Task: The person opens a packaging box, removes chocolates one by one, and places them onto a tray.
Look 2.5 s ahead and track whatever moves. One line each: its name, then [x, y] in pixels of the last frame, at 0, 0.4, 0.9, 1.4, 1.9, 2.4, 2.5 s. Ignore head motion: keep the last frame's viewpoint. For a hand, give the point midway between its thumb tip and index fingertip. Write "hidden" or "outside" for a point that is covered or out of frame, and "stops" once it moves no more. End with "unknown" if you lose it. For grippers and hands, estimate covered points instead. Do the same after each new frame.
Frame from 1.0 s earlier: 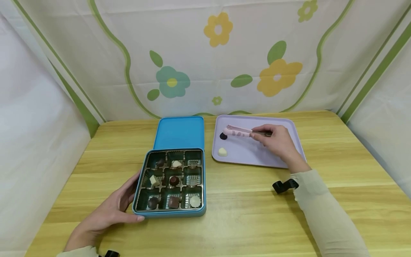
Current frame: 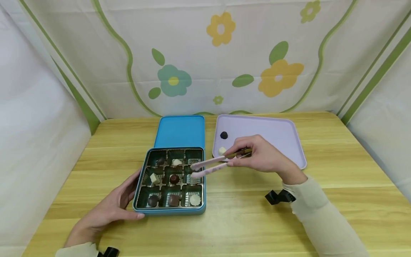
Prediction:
pink tongs: [220, 163] [214, 176] [200, 187] [200, 186] [206, 177] [213, 165] [216, 160]
round white chocolate: [195, 200] [195, 200] [193, 200] [190, 201] [188, 192] [190, 179] [192, 171]
right hand: [227, 163] [220, 177] [205, 184] [205, 185] [214, 174] [221, 164] [224, 157]

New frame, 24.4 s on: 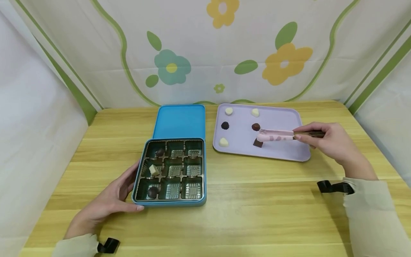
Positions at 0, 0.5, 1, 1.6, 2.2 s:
pink tongs: [290, 136] [288, 137] [291, 136] [288, 139] [223, 135]
right hand: [298, 134] [297, 135] [298, 135] [296, 137] [230, 134]

